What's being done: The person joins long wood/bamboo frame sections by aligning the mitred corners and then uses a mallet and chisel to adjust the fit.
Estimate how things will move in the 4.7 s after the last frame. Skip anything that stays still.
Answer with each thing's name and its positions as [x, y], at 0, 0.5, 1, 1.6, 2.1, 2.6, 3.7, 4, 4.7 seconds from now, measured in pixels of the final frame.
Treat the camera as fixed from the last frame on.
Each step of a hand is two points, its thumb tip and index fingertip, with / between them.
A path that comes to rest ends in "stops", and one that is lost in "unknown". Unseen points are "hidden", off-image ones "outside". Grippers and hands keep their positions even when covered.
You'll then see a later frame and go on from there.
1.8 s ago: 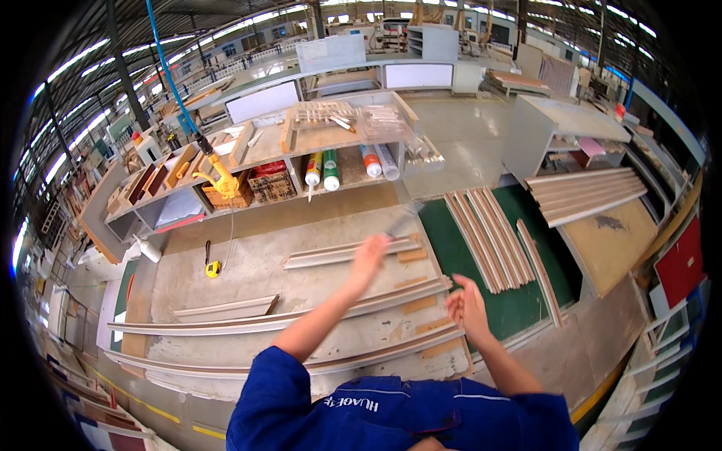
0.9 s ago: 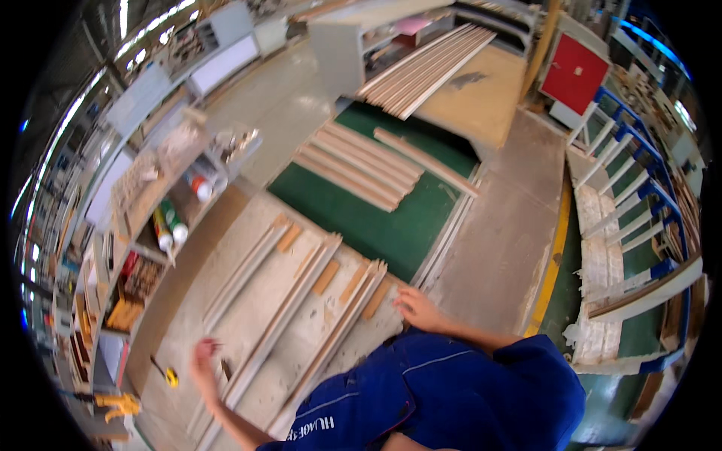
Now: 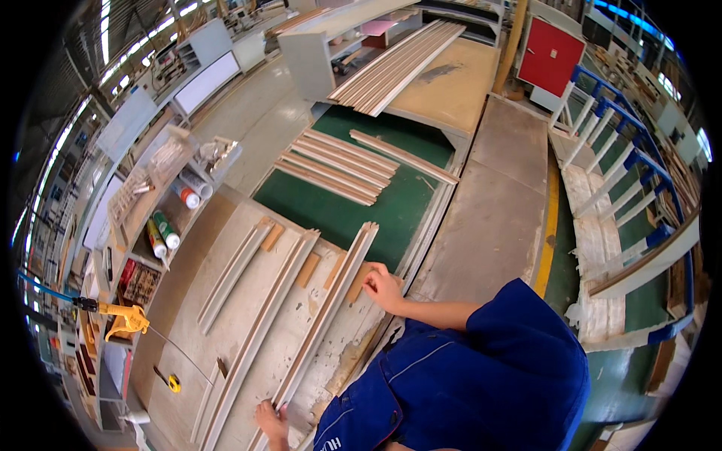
long grey and brown frame section: [307, 352] [333, 299] [341, 282] [363, 246] [355, 271] [324, 306] [385, 243] stops
flat wooden support block: [347, 278] [346, 277] [346, 278] [347, 278] [342, 291] [303, 359] [279, 419] stops
left hand: [285, 406]/[272, 404] [312, 354]/[296, 347] [287, 400]/[269, 401] [294, 393]/[271, 382] [277, 430]/[261, 422] [299, 378]/[282, 379] [270, 449]/[257, 448] [283, 439]/[266, 433] [285, 442]/[269, 435]
right hand: [365, 285]/[369, 282] [358, 285]/[366, 280] [359, 285]/[365, 280] [359, 286]/[365, 281] [360, 295]/[360, 291] [337, 371]/[328, 370] [315, 420]/[312, 427] [317, 421]/[317, 428] [315, 432]/[315, 438]

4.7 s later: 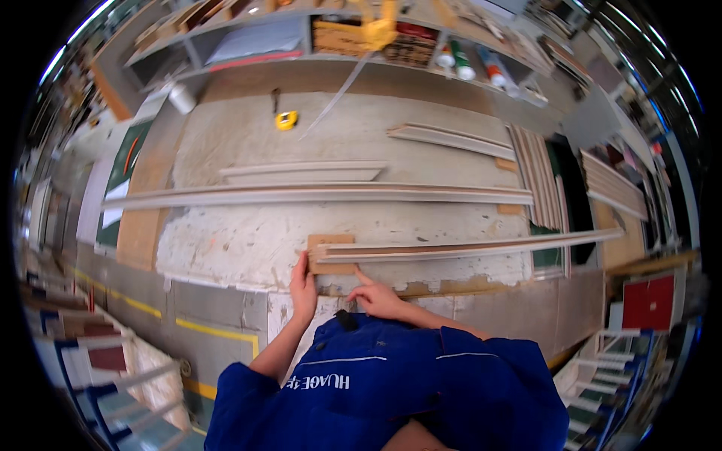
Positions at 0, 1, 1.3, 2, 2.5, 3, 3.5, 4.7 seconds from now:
long grey and brown frame section: [322, 193] [369, 194] [372, 196] [416, 204] [413, 204] [442, 203] [469, 201] [442, 219]
flat wooden support block: [510, 203] [494, 198] [492, 198] [486, 202] [485, 202] [484, 201] [483, 201] [488, 208]
left hand: [309, 275]/[304, 254] [259, 201]/[257, 182] [238, 198]/[237, 181] [389, 215]/[383, 198] [227, 216]/[221, 204] [274, 211]/[275, 197] [386, 210]/[383, 195] [248, 222]/[240, 203]
right hand: [360, 299]/[351, 302] [480, 211]/[502, 211] [481, 213]/[500, 212] [472, 217]/[491, 216] [471, 217]/[491, 216] [472, 218]/[490, 216] [471, 217]/[490, 215] [477, 222]/[503, 219]

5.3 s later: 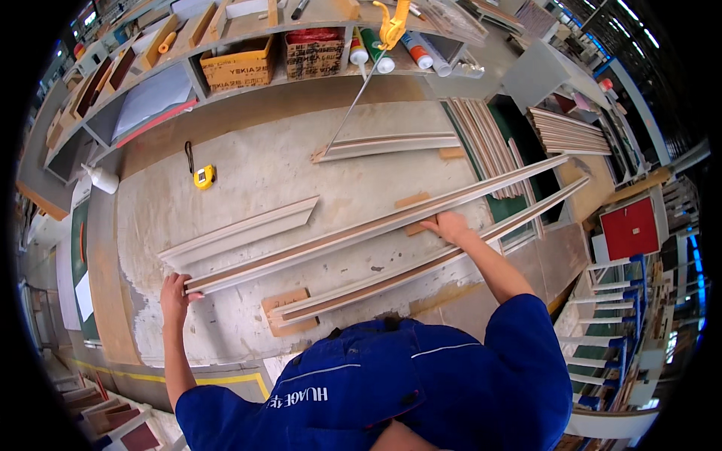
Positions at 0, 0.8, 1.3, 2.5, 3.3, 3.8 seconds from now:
long grey and brown frame section: [389, 222] [338, 240] [351, 236] [408, 219] [413, 215] [417, 215]
flat wooden support block: [416, 213] [246, 273] [229, 275] [256, 268] stops
left hand: [204, 296]/[188, 280] [214, 292]/[200, 278] [210, 291]/[186, 282] [252, 282]/[241, 266] [254, 279]/[241, 265] [231, 271]/[234, 265]
right hand: [421, 224]/[440, 225] [271, 292]/[276, 294] [264, 275]/[263, 256] [335, 250]/[330, 232] [348, 246]/[340, 226] [313, 256]/[307, 235]

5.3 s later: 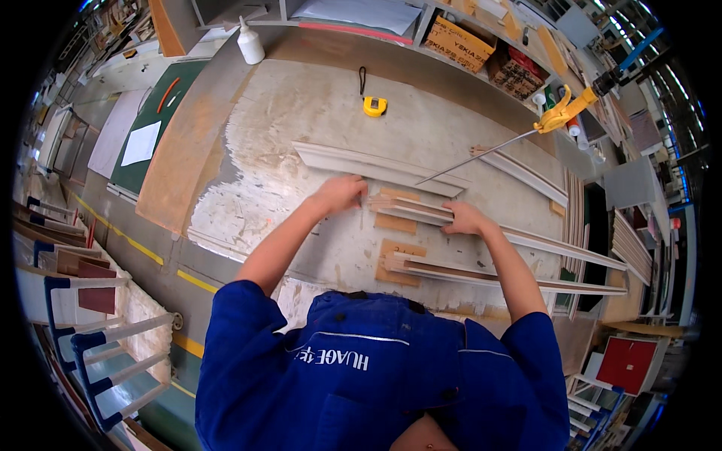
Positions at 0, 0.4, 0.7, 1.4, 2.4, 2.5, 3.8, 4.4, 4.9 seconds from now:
short mitred grey frame section: [381, 168] [381, 168] [381, 168] [370, 167] [317, 190] [315, 191] [210, 303] [386, 299] [412, 296]
left hand: [356, 206]/[369, 189] [365, 206]/[384, 189] [365, 209]/[384, 192] [324, 200]/[327, 179] [272, 185]/[315, 145] [271, 187]/[313, 146] [246, 318]/[254, 287] [360, 315]/[360, 292] [392, 312]/[390, 297]
right hand: [444, 230]/[443, 208] [443, 232]/[441, 211] [443, 233]/[442, 214] [424, 197]/[427, 170] [393, 218]/[347, 251] [394, 219]/[347, 252] [315, 322]/[315, 292] [431, 278]/[436, 256] [439, 270]/[439, 258]

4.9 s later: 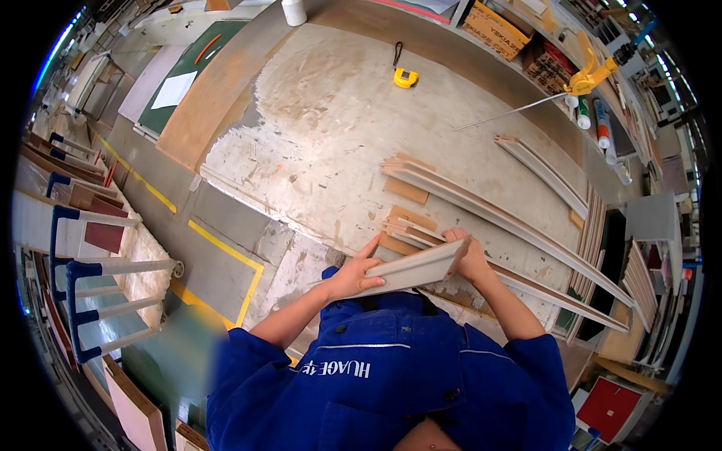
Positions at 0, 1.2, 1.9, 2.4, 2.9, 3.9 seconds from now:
long grey and brown frame section: [525, 285] [525, 285] [544, 295] [549, 300] [533, 293] [493, 275]
short mitred grey frame section: [408, 271] [226, 213] [412, 86] [433, 128] [455, 118] [414, 193]
left hand: [385, 284]/[387, 269] [223, 240]/[257, 213] [425, 173]/[412, 130] [447, 189]/[428, 157] [401, 220]/[401, 189] [386, 221]/[389, 206]
right hand: [442, 252]/[445, 240] [384, 228]/[388, 221] [425, 235]/[435, 215] [403, 233]/[412, 208] [403, 229]/[413, 216] [405, 224]/[419, 204]

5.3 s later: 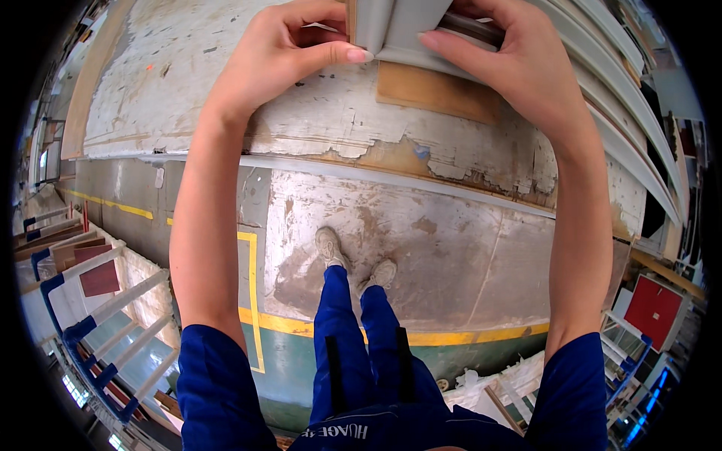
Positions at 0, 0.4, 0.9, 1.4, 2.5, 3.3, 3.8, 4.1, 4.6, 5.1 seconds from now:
long grey and brown frame section: [615, 141] [610, 138] [620, 143] [617, 140] [619, 141] [617, 138] [629, 138] [633, 148] [621, 151] [626, 117]
short mitred grey frame section: [389, 20] [386, 25] [381, 21] [372, 17] [376, 20] [380, 21] outside outside [68, 71] [66, 186]
left hand: [352, 57]/[360, 22] [347, 59]/[353, 22] [348, 60]/[349, 31] [343, 59]/[349, 32] [344, 57]/[343, 40] [349, 59]/[344, 42] [345, 69]/[342, 48] [325, 82]/[325, 67] [291, 91]/[296, 77] [317, 105]/[318, 71]
right hand: [439, 39]/[425, 3] [441, 36]/outside [447, 39]/[427, 6] [417, 32]/outside [440, 37]/[418, 3] [425, 36]/outside [416, 46]/[424, 19] [400, 63]/[414, 39] [396, 80]/[408, 43] [478, 89]/[477, 70]

